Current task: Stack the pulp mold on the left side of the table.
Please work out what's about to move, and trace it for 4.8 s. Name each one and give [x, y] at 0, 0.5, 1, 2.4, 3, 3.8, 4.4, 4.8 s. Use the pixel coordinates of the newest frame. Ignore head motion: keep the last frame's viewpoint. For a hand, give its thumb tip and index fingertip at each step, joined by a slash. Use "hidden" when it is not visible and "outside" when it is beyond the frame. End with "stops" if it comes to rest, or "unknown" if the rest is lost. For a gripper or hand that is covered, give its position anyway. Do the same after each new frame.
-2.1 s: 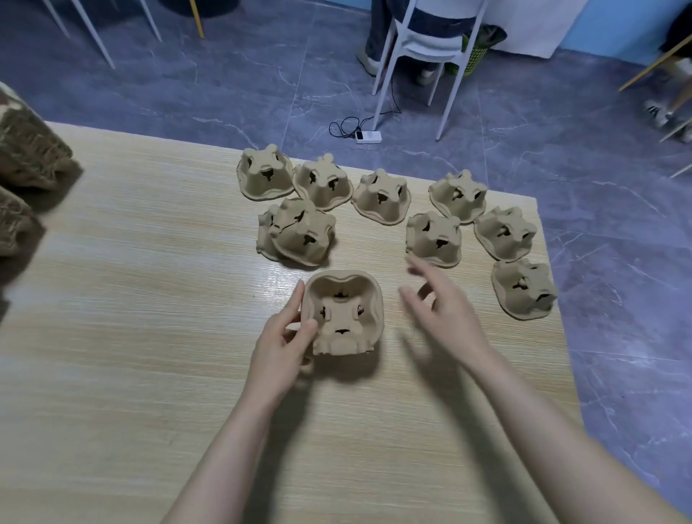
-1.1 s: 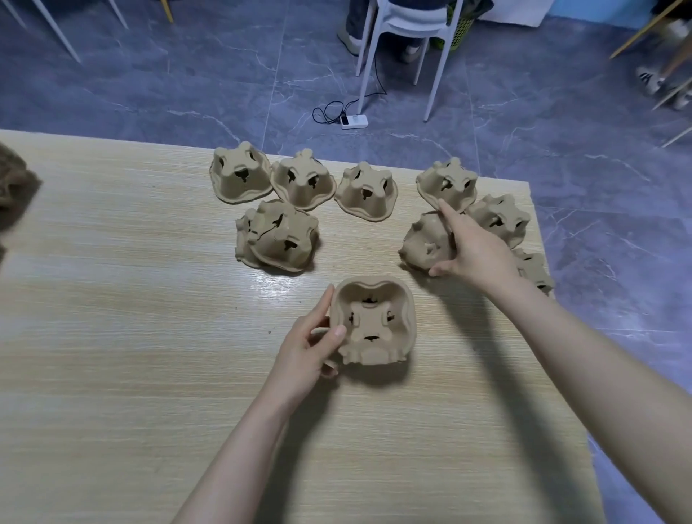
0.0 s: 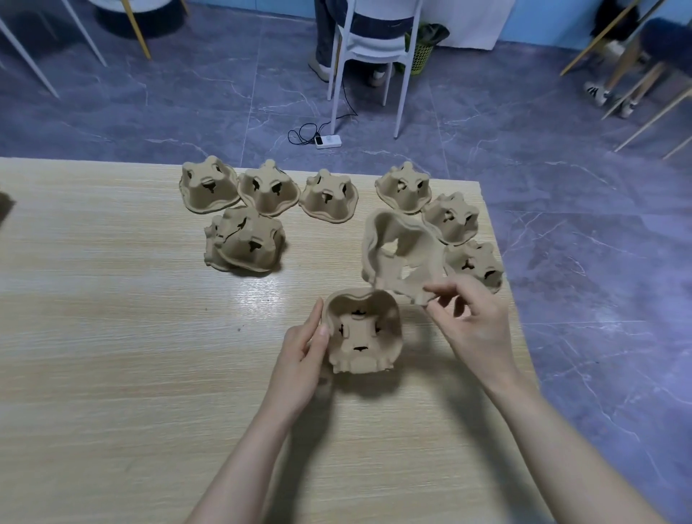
stack of brown pulp molds: [362, 332] [362, 350] [362, 336] [381, 332] [380, 333] [381, 334] [385, 345] [384, 337]
brown pulp mold: [403, 257] [370, 316] [365, 326] [383, 327] [383, 329] [383, 331] hidden hidden
brown pulp mold: [475, 266] [475, 266] [475, 266] [470, 267] [479, 274] [480, 276] [396, 327] [384, 331]
left hand: [332, 317]/[329, 293] [318, 298]/[340, 294] [335, 318]/[331, 290] [350, 327]/[341, 291] [349, 330]/[342, 293] [351, 329]/[344, 292] [350, 318]/[367, 303] [350, 319]/[353, 298]
right hand: [427, 300]/[425, 291] [405, 345]/[404, 341] [409, 354]/[393, 335] [470, 261]/[487, 236] [472, 288]/[502, 248] [491, 299]/[499, 298] [437, 361]/[428, 353] [438, 360]/[421, 344]

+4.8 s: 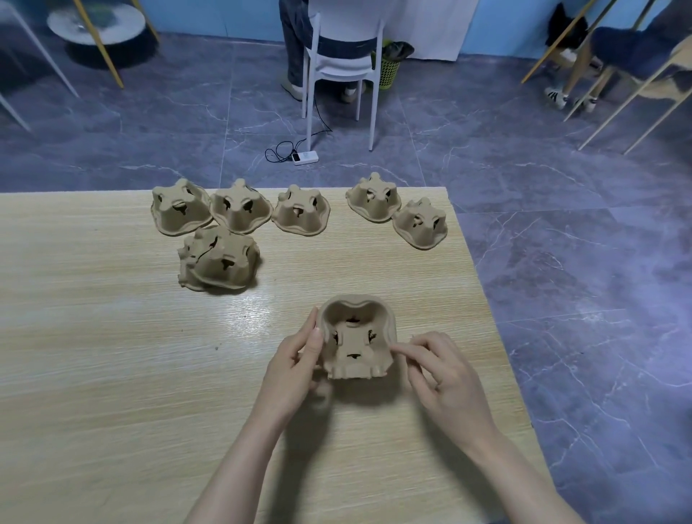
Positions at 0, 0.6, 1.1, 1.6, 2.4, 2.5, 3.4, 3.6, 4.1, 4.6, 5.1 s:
stack of brown pulp molds: [356, 342] [344, 331] [347, 329] [346, 329] [344, 331] [344, 332] [337, 344] [346, 335] [345, 331] [333, 326] [321, 307]
brown pulp mold: [357, 336] [345, 323] [348, 317] [349, 316] [346, 323] [346, 325] hidden hidden hidden hidden hidden
brown pulp mold: [421, 223] [421, 223] [416, 221] [416, 250] [438, 281] [442, 285] [360, 305] [350, 322] [345, 326] [333, 322] [320, 302]
left hand: [321, 327]/[325, 307] [317, 328]/[305, 292] [321, 326]/[309, 286] [320, 327]/[309, 289] [321, 324]/[310, 290] [320, 324]/[309, 289] [297, 303]/[311, 287] [300, 306]/[312, 288] [322, 318]/[309, 287] [307, 314]/[295, 286] [299, 306]/[281, 270]
right hand: [410, 360]/[393, 346] [381, 327]/[380, 295] [420, 220]/[423, 197] [413, 247]/[430, 209] [437, 292]/[457, 254] [442, 294]/[460, 263] [397, 338]/[389, 331] [389, 351]/[378, 346] [385, 341]/[378, 314] [366, 333]/[366, 298] [356, 297]/[360, 259]

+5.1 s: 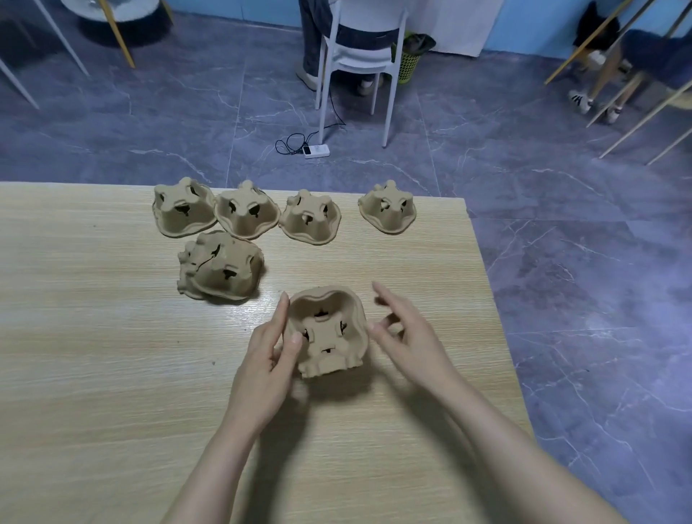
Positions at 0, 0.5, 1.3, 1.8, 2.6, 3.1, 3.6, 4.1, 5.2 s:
stack of brown pulp molds: [327, 334] [324, 332] [324, 332] [325, 335] [330, 342] [326, 341] [324, 336] [236, 358] [74, 363]
brown pulp mold: [387, 207] [384, 205] [403, 228] [415, 248] [333, 329] [328, 330] [323, 332] [234, 353] [71, 360]
left hand: [303, 331]/[286, 291] [300, 335]/[290, 293] [303, 330]/[287, 291] [299, 331]/[287, 291] [275, 311]/[287, 286] [269, 313]/[290, 289] [307, 330]/[285, 292] [207, 369]/[189, 317] [42, 375]/[32, 331]
right hand: [365, 322]/[372, 281] [390, 209]/[392, 178] [398, 253]/[417, 198] [428, 269]/[430, 261] [370, 360]/[360, 352] [365, 360]/[351, 354] [350, 345]/[358, 303] [269, 374]/[277, 326] [203, 270]/[235, 223]

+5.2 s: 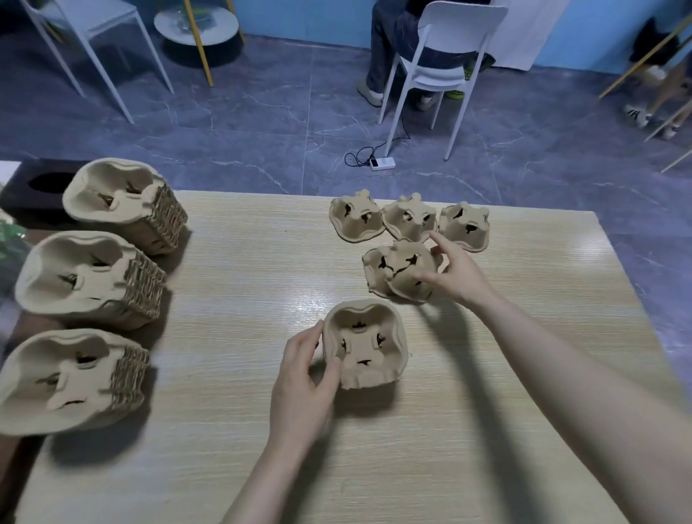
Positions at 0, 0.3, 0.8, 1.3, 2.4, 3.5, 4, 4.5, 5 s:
stack of brown pulp molds: [364, 346] [362, 344] [362, 342] [364, 345] [360, 345] [364, 332] [365, 332] [355, 335] [364, 337]
brown pulp mold: [412, 270] [415, 282] [424, 299] [442, 296] [362, 338] [363, 329] [364, 329] [352, 328] hidden
brown pulp mold: [378, 270] [378, 270] [378, 270] [378, 270] [378, 270] [415, 275] [438, 321] [412, 297] [375, 320]
left hand: [339, 354]/[328, 318] [372, 384]/[325, 300] [372, 388]/[336, 300] [373, 388]/[333, 300] [378, 389]/[321, 300] [381, 372]/[336, 297] [379, 375]/[333, 296] [373, 380]/[331, 295] [371, 382]/[330, 296]
right hand: [411, 272]/[429, 231] [417, 289]/[430, 244] [427, 319]/[437, 271] [458, 341]/[461, 334] [396, 351]/[401, 347] [419, 299]/[430, 232] [443, 321]/[459, 307] [441, 334]/[442, 330] [413, 350]/[408, 347]

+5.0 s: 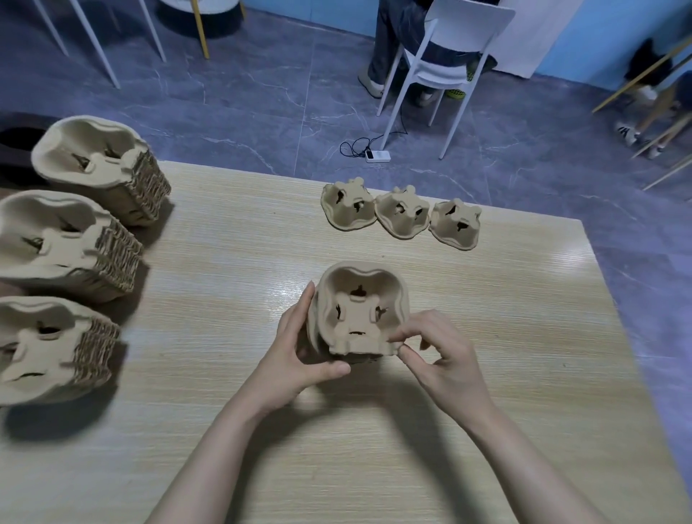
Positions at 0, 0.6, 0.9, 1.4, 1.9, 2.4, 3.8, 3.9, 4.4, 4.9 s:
stack of brown pulp molds: [348, 326] [348, 323] [349, 320] [342, 290] [344, 289] [344, 287] [341, 303] [344, 301] [344, 291] [381, 283]
brown pulp mold: [361, 309] [349, 318] [351, 315] [343, 284] [347, 281] [347, 279] hidden hidden hidden hidden
brown pulp mold: [402, 212] [402, 212] [402, 212] [402, 212] [401, 210] [406, 209] [359, 269] [353, 277] [345, 284] [384, 276]
left hand: [352, 371]/[316, 282] [328, 323]/[313, 283] [339, 323]/[315, 279] [326, 294]/[305, 253] [322, 295]/[304, 256] [325, 290]/[307, 252] [291, 263]/[312, 250] [292, 263]/[313, 250] [326, 282]/[310, 249] [364, 279]/[351, 243]
right hand: [397, 342]/[392, 339] [407, 338]/[387, 318] [369, 334]/[377, 293] [387, 266]/[385, 242] [410, 210]/[422, 176] [408, 229]/[428, 178] [394, 300]/[395, 298] [388, 305]/[388, 303] [400, 295]/[388, 276] [406, 297]/[409, 269]

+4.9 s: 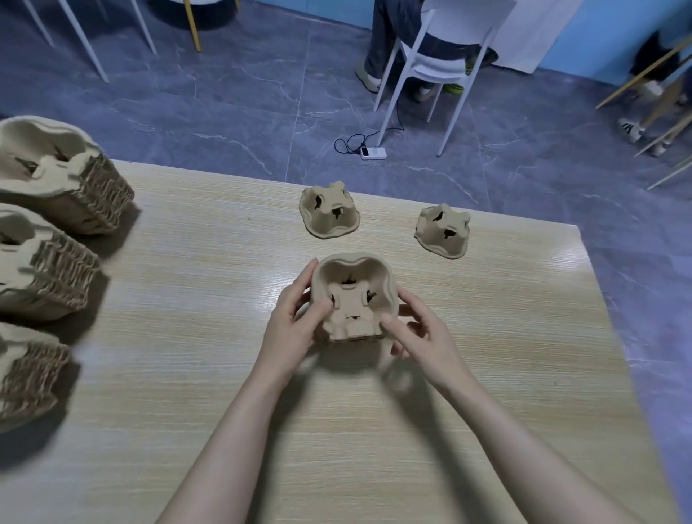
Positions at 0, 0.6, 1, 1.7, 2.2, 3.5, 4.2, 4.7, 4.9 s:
stack of brown pulp molds: [354, 300] [365, 297] [371, 298] [367, 299] [367, 303] [371, 311] [335, 300] [291, 292] [288, 291]
brown pulp mold: [354, 295] [369, 291] [376, 292] [371, 295] [372, 299] hidden hidden hidden hidden
brown pulp mold: [442, 230] [448, 229] [446, 230] [448, 231] [458, 273] [383, 296] [334, 296] [277, 286] [271, 282]
left hand: [334, 297]/[321, 257] [340, 279]/[332, 252] [352, 301]/[331, 253] [348, 298]/[334, 254] [347, 301]/[337, 256] [342, 278]/[351, 256] [315, 293]/[297, 255] [255, 286]/[246, 256] [253, 286]/[242, 257]
right hand: [381, 316]/[386, 284] [455, 234]/[454, 204] [455, 233]/[455, 199] [447, 252]/[465, 198] [446, 285]/[467, 261] [415, 327]/[403, 308] [356, 312]/[364, 272] [329, 233]/[326, 211] [332, 210]/[336, 171]

